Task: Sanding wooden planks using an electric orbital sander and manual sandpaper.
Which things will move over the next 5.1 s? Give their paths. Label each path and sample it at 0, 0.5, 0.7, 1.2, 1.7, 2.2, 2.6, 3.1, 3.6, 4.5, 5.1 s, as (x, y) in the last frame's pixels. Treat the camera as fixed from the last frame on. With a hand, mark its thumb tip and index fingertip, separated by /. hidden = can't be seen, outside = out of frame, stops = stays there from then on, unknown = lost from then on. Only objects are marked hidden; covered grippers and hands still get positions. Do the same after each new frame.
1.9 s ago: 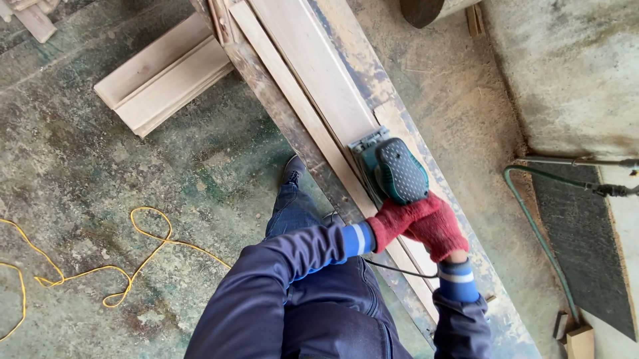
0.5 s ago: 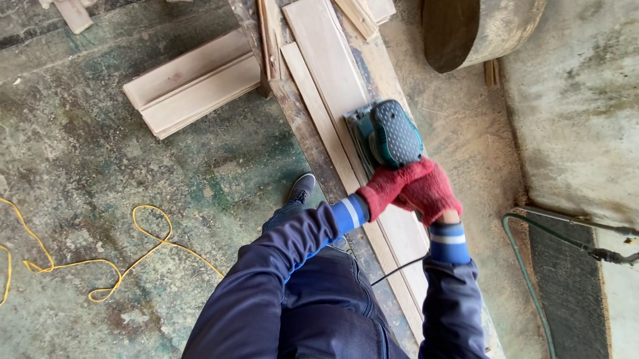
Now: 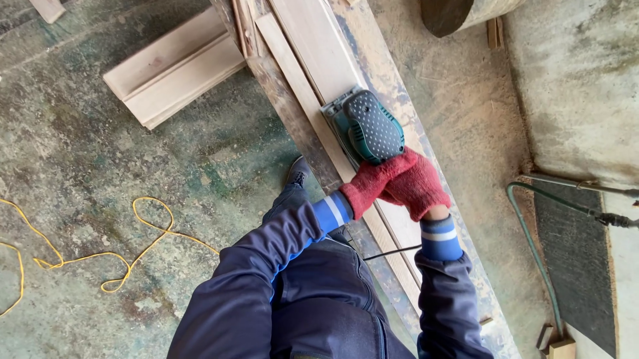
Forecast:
teal electric orbital sander: (366, 128) (426, 238) (446, 313) (452, 330) (433, 229) (419, 174) (437, 231) outside outside (386, 247) (434, 312)
left hand: (413, 143)/(394, 151) (472, 285)/(440, 267) outside/(452, 341) outside (480, 275)/(446, 258) (469, 214)/(439, 210) (484, 277)/(450, 262) outside outside (439, 288)/(413, 262) (475, 354)/(444, 319)
right hand: (405, 169)/(400, 158) (434, 286)/(441, 272) (443, 356)/(451, 349) outside/(458, 357) (446, 268)/(435, 262) (424, 217)/(429, 208) (441, 279)/(449, 256) outside outside (393, 293)/(399, 270) outside/(451, 356)

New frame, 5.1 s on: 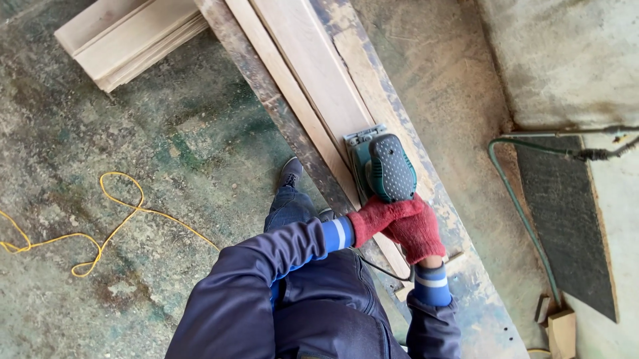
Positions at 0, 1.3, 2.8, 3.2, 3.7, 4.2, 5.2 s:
teal electric orbital sander: (384, 168) (407, 191) (422, 243) (451, 322) (423, 278) (375, 146) (327, 60)
left hand: (426, 202)/(404, 196) (440, 223)/(420, 227) (452, 281)/(430, 275) outside (455, 342)/(436, 318) (400, 177)/(383, 183) (359, 93)/(354, 104)
right hand: (395, 206)/(400, 199) (398, 232)/(409, 236) (405, 286)/(416, 286) (422, 356)/outside (404, 317)/(411, 313) (366, 186)/(375, 189) (323, 94)/(334, 97)

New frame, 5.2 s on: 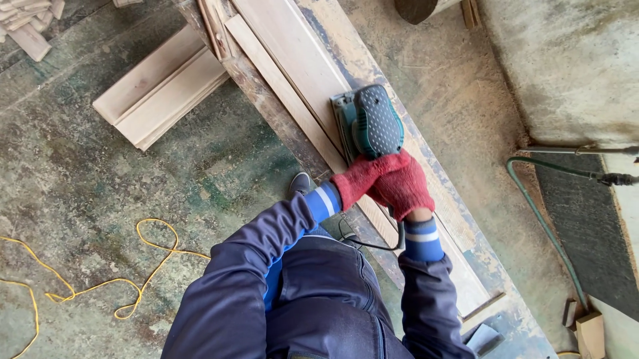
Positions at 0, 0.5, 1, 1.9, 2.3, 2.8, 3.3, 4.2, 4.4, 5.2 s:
teal electric orbital sander: (370, 123) (437, 252) outside outside outside outside hidden hidden hidden hidden
long pale wooden plank: (354, 130) (354, 130) (354, 130) (354, 130) (354, 130) (354, 130) (354, 130) (346, 150) (333, 149) (323, 234)
left hand: (408, 153)/(396, 155) (482, 307)/(446, 281) outside outside (406, 348)/(404, 346) (401, 351)/(398, 348) (282, 285)/(280, 278) (98, 165)/(113, 162) (97, 80)/(88, 70) (81, 47)/(94, 48)
right hand: (376, 166)/(383, 160) (429, 294)/(435, 285) outside outside outside outside unknown

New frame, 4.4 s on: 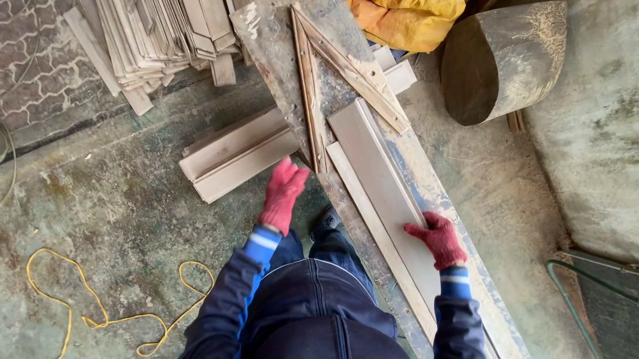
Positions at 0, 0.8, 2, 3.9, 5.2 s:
long pale wooden plank: (404, 219) (390, 295) (386, 299) (310, 213) (388, 288)
small gray sandpaper piece: hidden hidden hidden outside (307, 135)
left hand: (305, 171)/(290, 157) (299, 148)/(299, 144) (280, 164)/(283, 158) (246, 140)/(262, 109) (296, 112)/(305, 119)
right hand: (403, 228)/(412, 220) (363, 164)/(374, 156) (339, 116)/(342, 119) outside (303, 143)/(332, 124)

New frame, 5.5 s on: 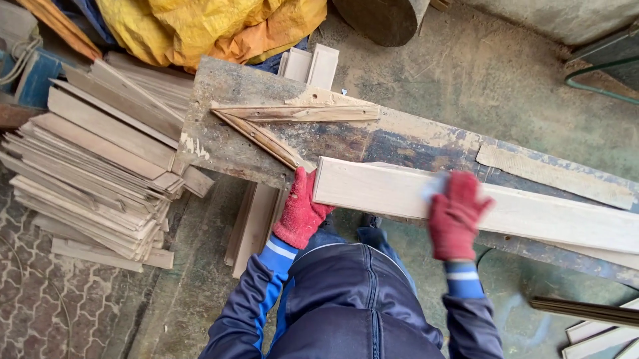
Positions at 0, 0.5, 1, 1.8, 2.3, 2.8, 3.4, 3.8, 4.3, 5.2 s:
long pale wooden plank: (484, 205) (478, 201) (483, 201) (486, 207) (501, 210) (513, 218) (536, 217) (534, 217) (525, 215) (523, 219)
small gray sandpaper piece: (435, 188) (373, 197) (320, 184) (427, 181) (431, 189) (414, 198) (484, 204) (433, 196) (510, 207) (474, 223)
left hand: (299, 170)/(325, 166) (284, 167)/(327, 160) (285, 167)/(327, 161) (295, 178)/(305, 171) (306, 182)/(302, 176) (319, 185)/(301, 195) (423, 202)/(417, 176) (423, 199)/(417, 175) (423, 198)/(417, 174) (421, 194)/(418, 168)
right hand: (432, 195)/(449, 171) (367, 214)/(376, 183) (320, 203)/(319, 171) (422, 189)/(431, 161) (425, 201)/(433, 175) (413, 207)/(415, 183) (482, 215)/(485, 190) (436, 207)/(437, 182) (503, 216)/(504, 192) (473, 234)/(472, 209)

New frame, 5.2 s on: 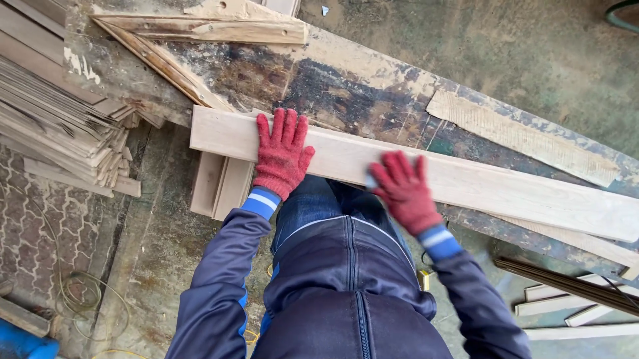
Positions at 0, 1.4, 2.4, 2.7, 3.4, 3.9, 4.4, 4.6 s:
long pale wooden plank: (419, 177) (425, 165) (433, 148) (451, 145) (459, 144) (470, 141) stops
small gray sandpaper piece: (372, 179) (412, 155) (454, 145) (577, 155) (571, 142) (565, 155) (502, 154) (552, 174)
left hand: (313, 147)/(305, 117) (319, 149)/(300, 110) (437, 127)/(420, 103) (444, 122)/(440, 103) (452, 123)/(440, 98) (458, 118)/(443, 90) (457, 116)/(446, 88) (460, 113)/(451, 86)
right hand: (370, 192)/(372, 164) (401, 165)/(412, 135) (458, 159)/(464, 127) (567, 163)/(586, 133) (561, 146)/(579, 118) (552, 164)/(565, 135) (498, 164)/(503, 136) (541, 186)/(555, 158)

